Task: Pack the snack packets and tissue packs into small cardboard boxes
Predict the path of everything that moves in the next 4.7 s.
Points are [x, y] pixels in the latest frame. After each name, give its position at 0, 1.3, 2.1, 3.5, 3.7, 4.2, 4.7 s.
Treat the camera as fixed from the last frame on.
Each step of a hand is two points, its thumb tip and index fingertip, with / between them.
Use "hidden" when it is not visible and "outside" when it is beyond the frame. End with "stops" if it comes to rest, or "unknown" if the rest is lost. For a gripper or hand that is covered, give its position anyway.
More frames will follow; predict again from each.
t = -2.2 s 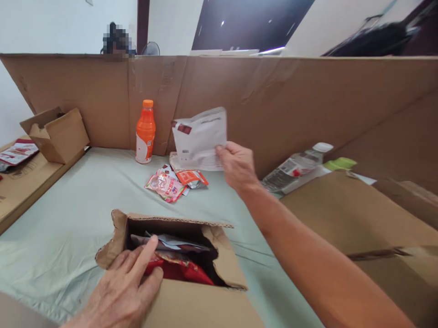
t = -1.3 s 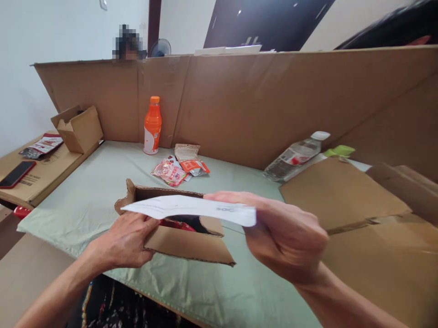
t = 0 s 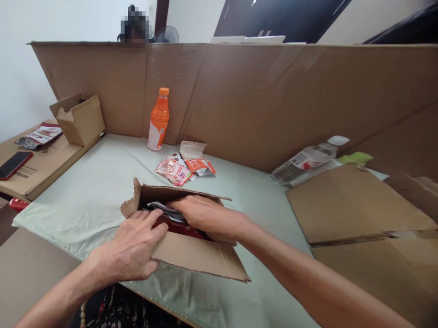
small taped cardboard box: [186, 235] [181, 219] [174, 216] [301, 188] [301, 196] [301, 196] hidden
left hand: [151, 257]/[165, 238] [143, 213]/[143, 191] [140, 225]/[148, 206] [278, 220]/[280, 210] [249, 238]/[258, 228] [185, 283]/[192, 272] [86, 120]/[79, 104]
right hand: [181, 214]/[172, 219] [219, 202]/[205, 198] [207, 238]/[199, 210] [312, 212]/[356, 196] [303, 227]/[328, 211] [186, 229]/[177, 220] [160, 215]/[154, 206]

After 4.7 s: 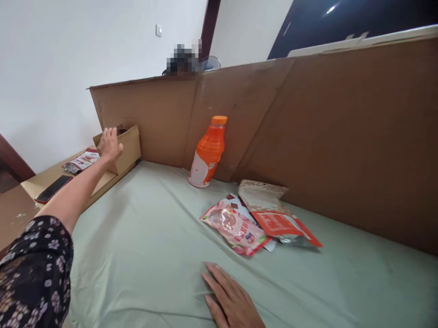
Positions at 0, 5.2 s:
small cardboard box with torn flaps: [123, 149] outside
left hand: [123, 147]/[119, 132] outside/[177, 257]

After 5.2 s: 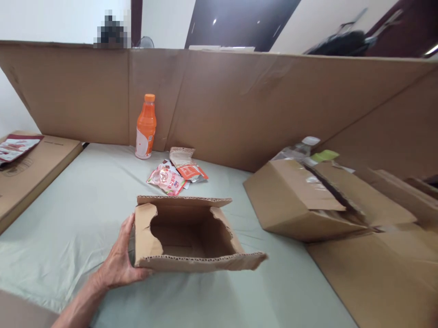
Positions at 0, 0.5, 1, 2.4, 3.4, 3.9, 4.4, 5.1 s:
small cardboard box with torn flaps: [188, 237] [190, 243] [186, 230] [168, 209] [170, 207] [170, 223] [174, 230] [177, 218]
orange and beige snack packet: [188, 167] [185, 159] [219, 175] outside [341, 154] [169, 208] [168, 217] hidden
left hand: [150, 270]/[132, 215] [151, 274]/[131, 220] [147, 259]/[130, 212] outside/[201, 284] [161, 233]/[164, 193] [132, 236]/[132, 243] [124, 239]/[130, 247] [146, 240]/[149, 238]

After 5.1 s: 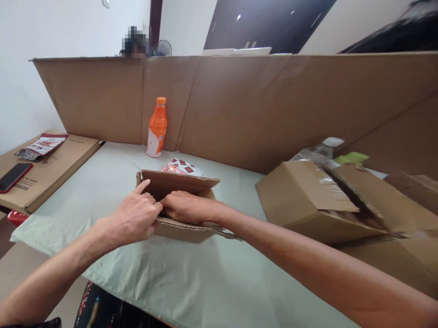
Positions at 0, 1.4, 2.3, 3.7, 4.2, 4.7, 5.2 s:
small cardboard box with torn flaps: [181, 208] [176, 223] [180, 224] [176, 223] [177, 225] [178, 221] [179, 220]
white packet with maroon diamonds: [186, 168] [190, 170] [188, 187] [171, 219] stops
pink snack packet: [171, 169] [171, 169] hidden hidden [179, 167] [251, 159] [169, 213]
left hand: [150, 218]/[153, 218] [146, 222]/[161, 226] [142, 226]/[153, 229] [143, 234]/[164, 219] [144, 233]/[164, 220] [141, 235]/[160, 223] [143, 237]/[159, 226]
right hand: [166, 210]/[165, 219] [187, 168]/[190, 167] [208, 198]/[219, 201] unknown

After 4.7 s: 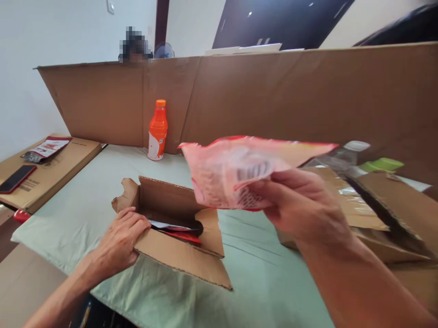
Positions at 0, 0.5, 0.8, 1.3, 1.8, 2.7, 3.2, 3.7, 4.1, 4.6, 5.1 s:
small cardboard box with torn flaps: [174, 230] [174, 230] [175, 231] [172, 231] [174, 229] [175, 227] [172, 226] [168, 225] [180, 231] [257, 266] outside
pink snack packet: [243, 170] [164, 221] [166, 223] [168, 224] [168, 224] hidden hidden hidden hidden hidden hidden
left hand: [131, 244]/[151, 232] [134, 246]/[151, 235] [136, 245]/[149, 242] [120, 245]/[127, 233] [130, 235]/[140, 225] [137, 217]/[142, 203] [136, 219]/[142, 207] [129, 228]/[135, 212] [140, 237]/[145, 217] [198, 253]/[211, 229] [304, 254]/[301, 222]
right hand: [240, 178]/[229, 180] [175, 220]/[166, 217] [176, 214]/[167, 217] [228, 229]/[216, 226] [227, 253]/[213, 232] [210, 231]/[198, 214] [206, 249]/[206, 220] [203, 240]/[198, 212] [219, 252]/[213, 220] [312, 326]/[328, 286] outside

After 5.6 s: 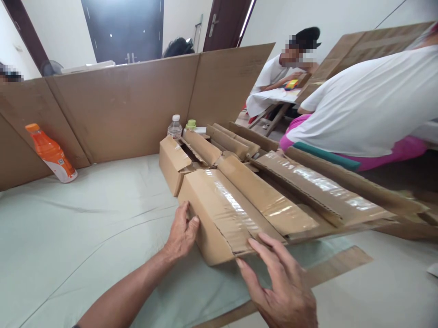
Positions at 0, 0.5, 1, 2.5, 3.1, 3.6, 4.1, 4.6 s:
left hand: [198, 217]/[190, 201] [175, 279]/[183, 259] [105, 275]/[110, 259] [71, 268]/[74, 260] [73, 259]/[76, 252] [77, 261]/[79, 252] [93, 257]/[94, 246] [195, 242]/[222, 228]

